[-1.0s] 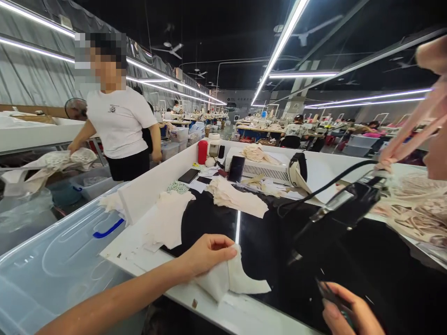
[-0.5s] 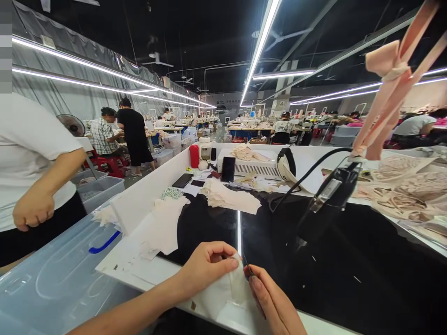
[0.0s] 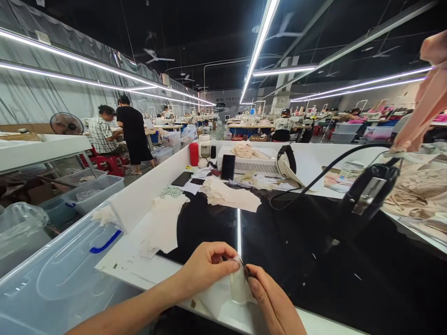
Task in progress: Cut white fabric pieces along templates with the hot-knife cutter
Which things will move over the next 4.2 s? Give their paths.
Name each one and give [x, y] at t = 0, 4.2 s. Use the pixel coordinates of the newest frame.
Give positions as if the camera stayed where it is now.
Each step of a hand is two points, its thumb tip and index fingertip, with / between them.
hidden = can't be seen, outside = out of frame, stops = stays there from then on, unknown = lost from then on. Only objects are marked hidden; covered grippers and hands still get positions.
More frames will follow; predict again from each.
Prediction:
teal thread snips: [245, 269] [241, 186]
white fabric piece: [236, 287] [235, 200]
left hand: [242, 268]/[239, 267] [221, 185]/[218, 185]
right hand: [252, 277]/[239, 271] [247, 192]/[250, 189]

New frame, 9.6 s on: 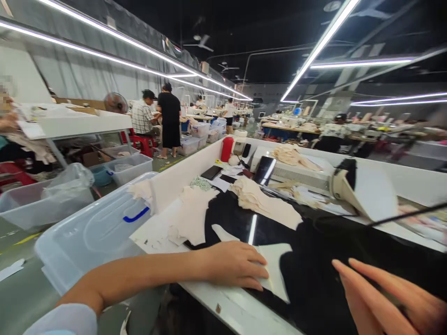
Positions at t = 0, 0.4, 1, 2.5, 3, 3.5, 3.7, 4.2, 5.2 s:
black hot-knife cutter: hidden outside [435, 256] [414, 283] [412, 282] [414, 282] [415, 282] [413, 280] [410, 275]
white fabric piece: [264, 261] [264, 264] [256, 256] [256, 254] [255, 252] [257, 254] [255, 254] stops
left hand: [265, 295]/[266, 279] [262, 289]/[267, 286] [279, 308]/[272, 308] [284, 297]/[280, 301] [276, 292]/[279, 301] [276, 308]/[283, 303] [275, 313]/[281, 300] [276, 315]/[280, 298] [275, 309]/[280, 300]

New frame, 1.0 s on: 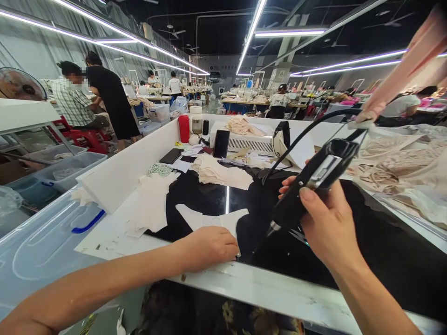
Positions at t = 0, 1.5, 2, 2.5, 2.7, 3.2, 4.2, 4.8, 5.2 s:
black hot-knife cutter: [316, 181] [302, 204] [301, 204] [302, 204] [302, 204] [302, 202] [301, 200] [295, 200] [294, 200]
left hand: [236, 255]/[231, 258] [238, 246]/[237, 250] [233, 244]/[237, 250] [232, 257]/[238, 251] [232, 261]/[237, 249] [233, 261]/[236, 247] [231, 258]/[236, 249] stops
right hand: [297, 187]/[300, 181] [265, 209]/[282, 198] [266, 208]/[283, 198] [266, 208]/[282, 197] [265, 207]/[282, 197] [266, 207]/[282, 197] [267, 203]/[283, 194] [262, 203]/[278, 194] [261, 203]/[276, 194]

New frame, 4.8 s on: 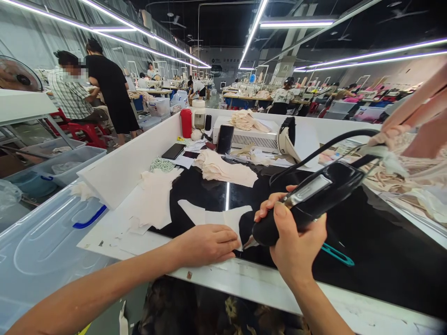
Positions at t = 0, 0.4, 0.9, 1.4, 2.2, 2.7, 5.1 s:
black hot-knife cutter: [311, 199] [311, 199] [301, 204] [305, 204] [333, 181] [328, 181] [324, 189]
white fabric piece: [217, 219] [218, 218] [219, 220] [219, 221] [217, 235] [215, 237] [219, 236]
left hand: [238, 255]/[242, 246] [238, 255]/[241, 246] [240, 257]/[240, 245] [239, 261]/[239, 248] [246, 234]/[251, 231] [250, 240]/[254, 232] [251, 242]/[242, 238]
right hand: [274, 202]/[291, 193] [273, 202]/[289, 192] [269, 201]/[286, 194] [268, 204]/[285, 195] [298, 180]/[316, 184] [293, 180]/[311, 182] [292, 185]/[316, 179]

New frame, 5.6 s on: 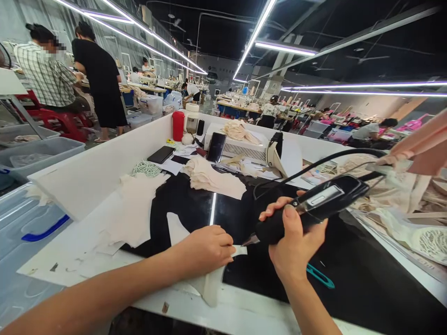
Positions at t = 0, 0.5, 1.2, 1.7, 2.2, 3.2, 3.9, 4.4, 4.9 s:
black hot-knife cutter: [314, 207] [302, 206] [312, 205] [318, 210] [313, 211] [322, 216] [329, 235] [329, 240] [319, 221]
white fabric piece: [199, 256] [199, 256] [198, 255] [198, 256] [198, 257] [200, 253] [196, 248] stops
left hand: [232, 259]/[227, 255] [231, 256]/[229, 255] [231, 257]/[229, 256] [230, 257]/[228, 256] [230, 258]/[230, 255] [210, 255]/[225, 257] [212, 258]/[213, 267] [221, 289]/[222, 268] [223, 287]/[223, 269]
right hand: [283, 204]/[301, 197] [273, 204]/[289, 196] [280, 202]/[295, 196] [284, 205]/[300, 199] [280, 208]/[296, 200] [281, 213]/[303, 207] [281, 228]/[307, 230] [280, 233]/[308, 229] [279, 217]/[300, 210]

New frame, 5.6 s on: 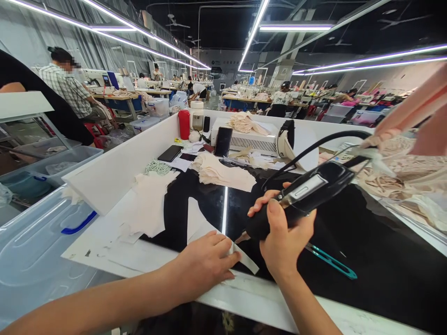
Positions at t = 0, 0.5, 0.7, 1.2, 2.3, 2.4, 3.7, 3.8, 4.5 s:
black hot-knife cutter: [302, 197] [304, 203] [306, 207] [306, 198] [294, 187] [308, 186] [331, 215] [331, 216] [335, 216]
white fabric piece: [207, 234] [207, 234] [207, 234] [209, 235] [216, 245] [218, 242] [224, 237] [223, 234] [222, 231]
left hand: [236, 277]/[238, 258] [229, 269]/[235, 251] [228, 276]/[230, 258] [226, 277]/[229, 259] [196, 240]/[217, 243] [199, 239]/[217, 239] [225, 252]/[220, 261] [237, 264]/[235, 273] [239, 269]/[240, 261]
right hand: [268, 197]/[286, 189] [262, 203]/[286, 196] [263, 208]/[289, 199] [261, 200]/[286, 192] [259, 189]/[278, 184] [271, 190]/[291, 181] [288, 214]/[308, 204] stops

